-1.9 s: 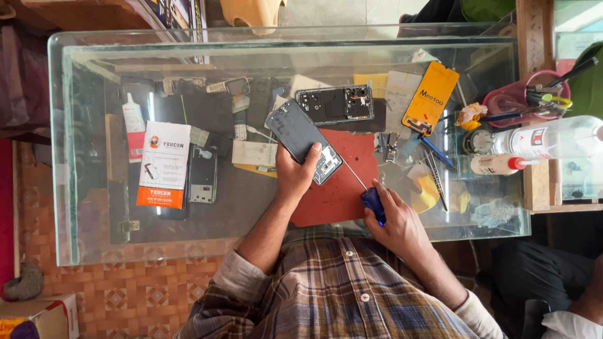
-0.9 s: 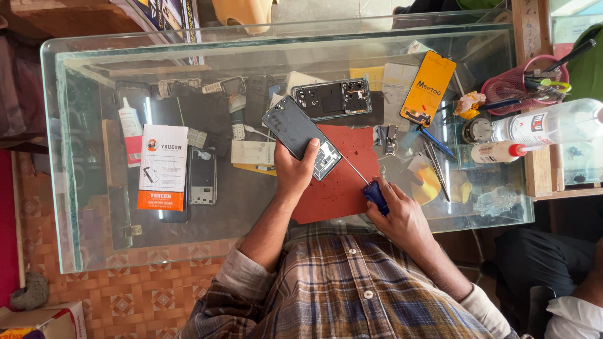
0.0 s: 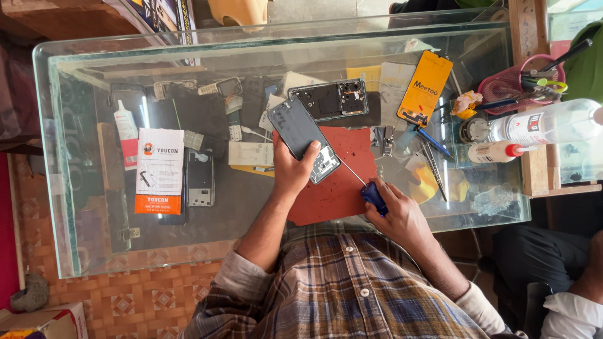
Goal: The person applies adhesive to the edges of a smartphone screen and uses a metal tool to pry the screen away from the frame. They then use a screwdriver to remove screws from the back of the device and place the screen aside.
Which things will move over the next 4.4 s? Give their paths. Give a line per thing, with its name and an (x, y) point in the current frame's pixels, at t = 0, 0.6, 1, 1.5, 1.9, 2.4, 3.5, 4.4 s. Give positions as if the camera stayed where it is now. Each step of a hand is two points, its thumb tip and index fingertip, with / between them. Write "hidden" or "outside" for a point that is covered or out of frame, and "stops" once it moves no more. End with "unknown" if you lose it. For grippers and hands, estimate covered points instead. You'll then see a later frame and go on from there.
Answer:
dark grey phone screen frame: (304, 140) (303, 139) (306, 141) (313, 146) (321, 153) (331, 164) (335, 168) (330, 159)
blue rotary tool with metal rod: (374, 196) (375, 196) (375, 195) (374, 194) (376, 191) (379, 180) (376, 178) (360, 194)
left hand: (316, 143)/(304, 130) (316, 142)/(305, 129) (318, 145)/(310, 132) (325, 153)/(317, 138) (331, 162)/(325, 145) (338, 173)/(334, 158) (340, 177)/(338, 160) (296, 144)/(328, 133)
right hand: (368, 206)/(373, 177) (369, 206)/(373, 179) (369, 206)/(372, 177) (368, 204)/(371, 176) (370, 201)/(374, 176) (372, 186)/(379, 163) (370, 186)/(375, 159) (357, 205)/(359, 175)

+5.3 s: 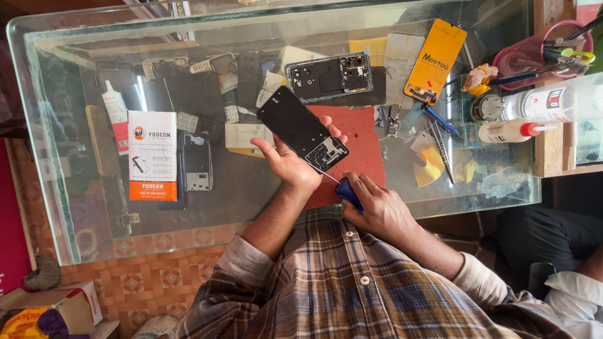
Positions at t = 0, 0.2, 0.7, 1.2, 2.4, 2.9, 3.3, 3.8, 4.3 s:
dark grey phone screen frame: (301, 130) (298, 128) (299, 128) (303, 128) (263, 123) (264, 125) (267, 125) (277, 124) (282, 125)
blue rotary tool with metal rod: (349, 192) (348, 190) (349, 192) (348, 191) (357, 191) (358, 188) (362, 182) stops
left hand: (250, 140)/(304, 112) (246, 143)/(302, 111) (244, 145)/(304, 112) (247, 143)/(307, 112) (219, 144)/(253, 95) (221, 143)/(256, 96) (222, 144)/(260, 97) (235, 131)/(281, 99) (238, 128)/(287, 99)
right hand: (346, 204)/(351, 172) (346, 204)/(350, 171) (347, 203)/(351, 169) (346, 203)/(350, 167) (354, 201)/(359, 169) (353, 199)/(358, 167) (356, 192)/(363, 163) (359, 189)/(367, 157) (359, 189)/(367, 157)

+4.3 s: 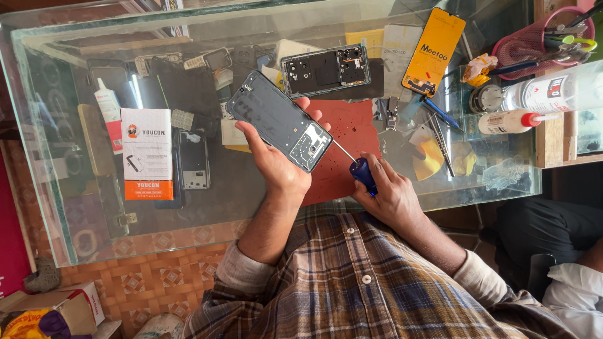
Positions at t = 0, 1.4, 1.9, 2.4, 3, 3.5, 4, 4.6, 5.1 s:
dark grey phone screen frame: (279, 121) (305, 134) (309, 147) (312, 146) (311, 150) (311, 150) (303, 138) (296, 125) (296, 125)
blue rotary tool with metal rod: (363, 173) (415, 152) (466, 139) stops
small squeeze bottle with red cap: (506, 121) (506, 121) (506, 121) (512, 117) (363, 134) (354, 133) (368, 173) (363, 192) (363, 191)
left hand: (234, 124)/(284, 94) (295, 122)/(308, 114) (311, 138)/(303, 136) (314, 137)/(297, 93) (310, 139)/(305, 105) (311, 141)/(306, 104) (303, 132)/(289, 95) (296, 129)/(269, 94) (296, 128)/(273, 96)
right hand: (358, 184)/(366, 152) (396, 164)/(411, 137) (483, 143)/(531, 143) (495, 126)/(535, 119) (354, 145)/(364, 115) (347, 142)/(357, 113) (363, 183)/(366, 156) (356, 203)/(359, 175) (357, 202)/(361, 173)

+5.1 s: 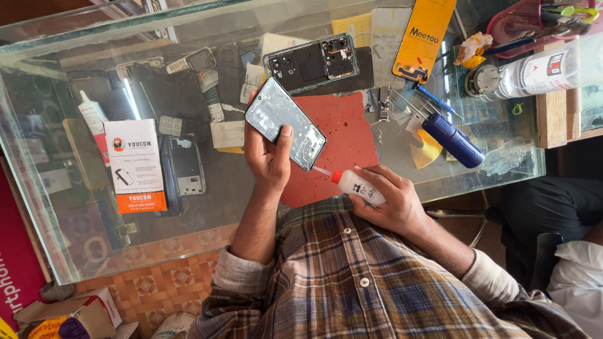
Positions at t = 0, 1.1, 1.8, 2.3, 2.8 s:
dark grey phone screen frame: (285, 124) (282, 126) (288, 149) (288, 155) (289, 155)
small squeeze bottle with red cap: (360, 186) (410, 142) (462, 73) stops
left hand: (285, 127)/(259, 96) (283, 127)/(262, 97) (306, 164)/(262, 122) (313, 171)/(259, 123) (313, 171)/(258, 124)
right hand: (355, 198)/(357, 169) (403, 151)/(424, 127) (452, 94)/(488, 70) (450, 111)/(452, 114) (446, 110)/(449, 109)

